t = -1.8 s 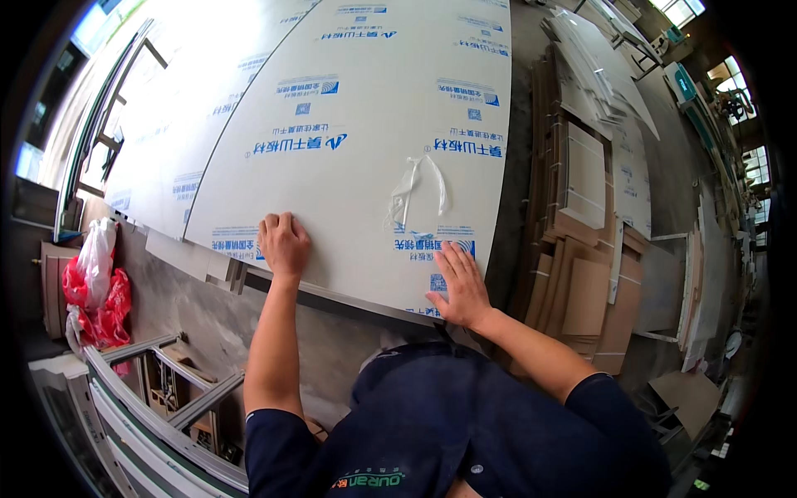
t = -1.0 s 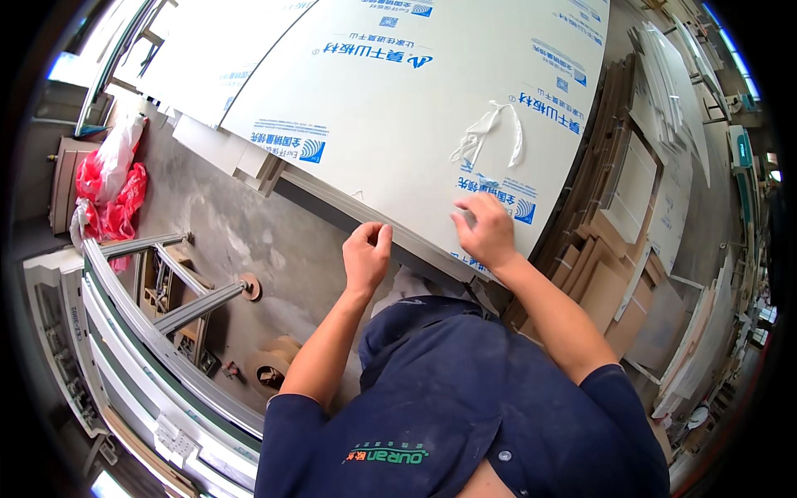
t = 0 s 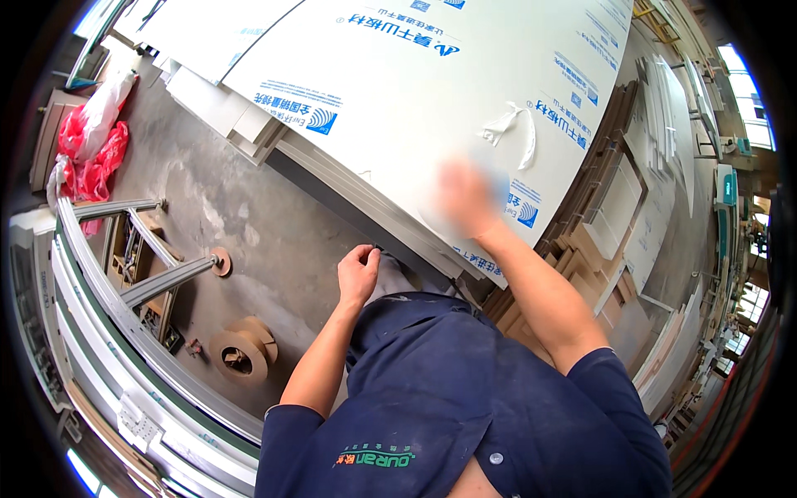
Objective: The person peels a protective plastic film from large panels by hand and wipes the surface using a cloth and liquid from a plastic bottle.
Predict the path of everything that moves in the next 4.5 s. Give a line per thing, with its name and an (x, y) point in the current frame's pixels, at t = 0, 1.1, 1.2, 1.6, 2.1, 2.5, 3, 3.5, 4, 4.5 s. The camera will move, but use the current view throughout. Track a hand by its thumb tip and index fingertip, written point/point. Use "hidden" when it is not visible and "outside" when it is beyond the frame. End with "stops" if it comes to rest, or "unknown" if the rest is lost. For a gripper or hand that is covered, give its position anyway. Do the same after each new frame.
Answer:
left hand: (375, 249)/(371, 248) (375, 256)/(370, 254) (372, 257)/(368, 255) (389, 223)/(382, 218) (411, 179)/(378, 149) (401, 182)/(372, 148) (395, 186)/(370, 146) (395, 192)/(389, 158) (401, 189)/(399, 188) (396, 206)/(392, 205)
right hand: (442, 180)/(444, 178) (431, 180)/(438, 182) (431, 181)/(439, 183) (434, 181)/(442, 184) (431, 178)/(436, 184) (447, 181)/(446, 174) (507, 168)/(511, 137) (465, 235)/(460, 215) (464, 231)/(458, 218) (427, 193)/(438, 198)

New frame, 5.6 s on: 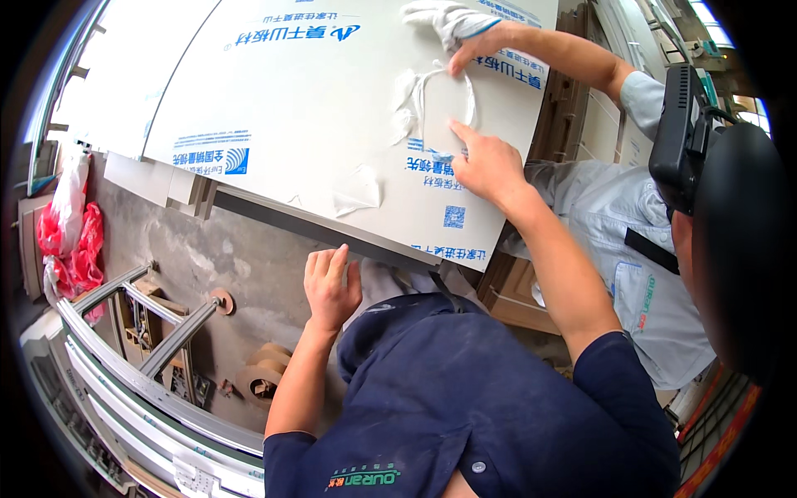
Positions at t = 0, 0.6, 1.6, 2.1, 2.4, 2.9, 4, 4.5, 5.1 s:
small scrap of clear film: (359, 189) (359, 192) (359, 188) (369, 177) (376, 176) (367, 190) (349, 204) (425, 145) (497, 97)
left hand: (348, 263)/(347, 245) (360, 244)/(349, 221) (346, 245)/(337, 227) (363, 208)/(366, 195) (364, 207)/(364, 202) (353, 227)/(356, 220) (242, 213)/(244, 199) (284, 228)/(282, 217) (464, 155)/(450, 118)
right hand: (465, 158)/(456, 126) (389, 228)/(369, 189) (404, 238)/(387, 212) (379, 189)/(385, 191) (389, 181)/(395, 185) (408, 244)/(383, 208) (357, 216)/(350, 205) (404, 101)/(410, 105) (492, 122)/(498, 96)

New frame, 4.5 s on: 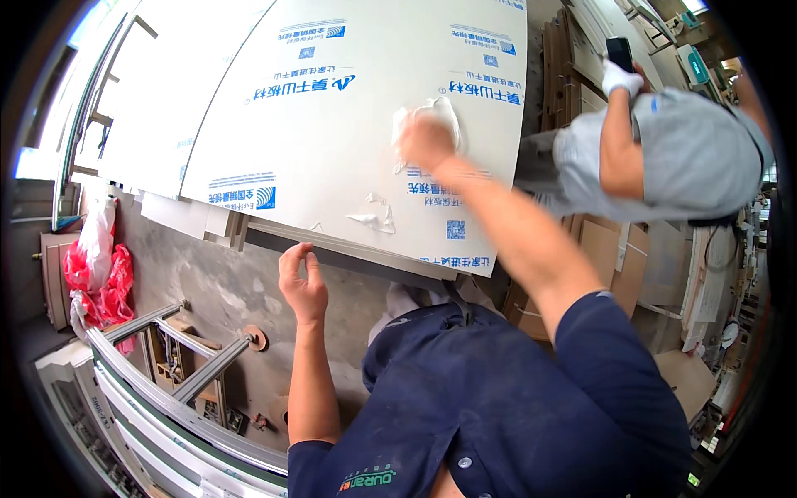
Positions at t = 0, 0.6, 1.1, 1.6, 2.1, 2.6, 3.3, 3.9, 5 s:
clear protective film with blue print: (417, 124) (417, 124) (417, 124) (417, 124) (412, 132) (408, 135) stops
small scrap of clear film: (422, 171) (481, 119) (467, 125) (469, 127) (434, 123) (433, 117) (431, 120) (433, 128) (433, 102)
left hand: (309, 255)/(307, 245) (459, 175)/(441, 144) (459, 159)/(433, 128) (463, 199)/(445, 169) (279, 165)/(261, 159) stops
right hand: (400, 135)/(406, 138) (480, 141)/(481, 118) (472, 151)/(472, 122) (473, 148)/(474, 126) (440, 127)/(439, 119) (436, 116)/(435, 109) (437, 115)/(434, 108) (441, 125)/(435, 118) (444, 109)/(433, 100)

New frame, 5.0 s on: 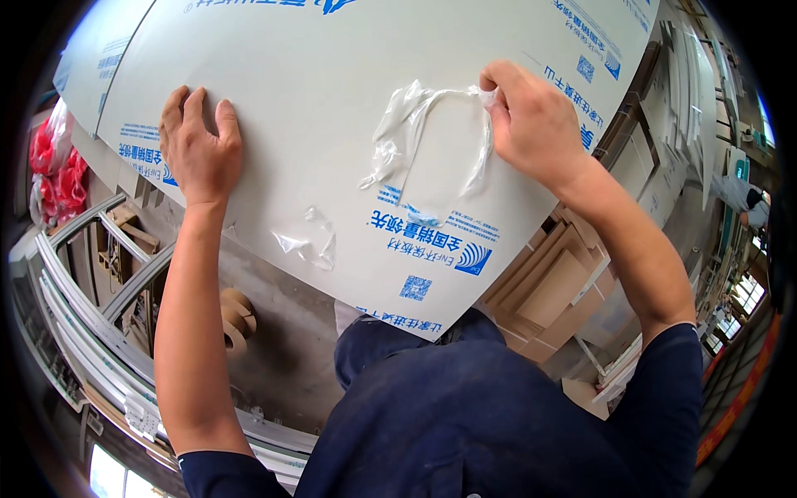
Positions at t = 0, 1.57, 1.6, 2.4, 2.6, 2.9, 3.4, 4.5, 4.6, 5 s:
small scrap of clear film: (486, 96) (432, 187) (423, 185) hidden hidden hidden hidden (454, 9) (457, 24) (467, 89)
left hand: (221, 103)/(200, 89) (222, 99)/(201, 85) (222, 100)/(201, 86) (218, 102)/(199, 88) (215, 104)/(196, 90) (216, 106)/(196, 93) (226, 103)/(206, 89) (236, 100)/(217, 82) (239, 97)/(223, 77) (242, 99)/(224, 80)
right hand: (497, 112)/(488, 92) (460, 245)/(438, 208) (449, 247)/(426, 211) (452, 280)/(448, 238) (430, 232)/(446, 156) (429, 229)/(446, 147) (391, 62)/outside (408, 95)/(463, 19) (440, 47)/outside (452, 40)/outside

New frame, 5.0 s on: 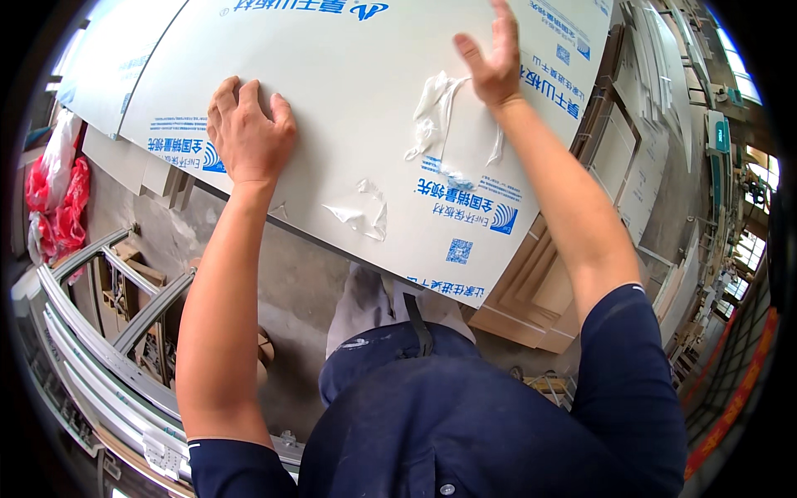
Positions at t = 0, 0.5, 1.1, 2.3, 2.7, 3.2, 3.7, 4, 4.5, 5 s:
small scrap of clear film: (472, 74) (480, 134) hidden (488, 69) (475, 58) stops
left hand: (274, 97)/(254, 82) (260, 105)/(242, 89) (251, 111)/(235, 96) (248, 118)/(234, 102) (241, 121)/(229, 104) stops
right hand: (454, 38)/(492, 1) (474, 188)/(490, 138) (465, 143)/(477, 100) (496, 85)/(501, 67) (490, 85)/(491, 54) (495, 85)/(494, 50) stops

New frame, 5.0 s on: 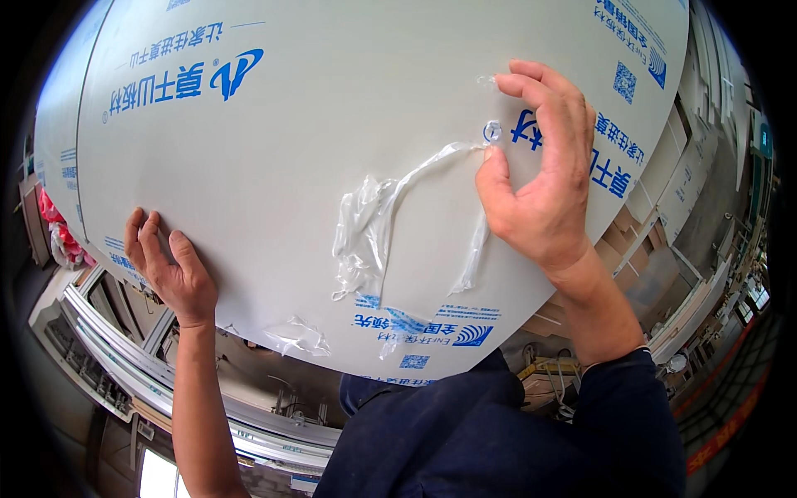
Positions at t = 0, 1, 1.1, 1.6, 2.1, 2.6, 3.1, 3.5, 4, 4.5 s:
small scrap of clear film: (486, 82) (511, 129) (498, 181) (590, 177) (653, 178) (667, 196) (680, 215) (577, 191) hidden hidden
right hand: (497, 151)/(505, 86) (518, 158)/(532, 130) (508, 182)/(518, 174) (705, 156)/(677, 181) (666, 173)/(666, 162) (684, 177)/(688, 153) (653, 205)/(679, 166) (626, 253)/(640, 209) (526, 213)/(532, 205) (485, 183)/(484, 170)

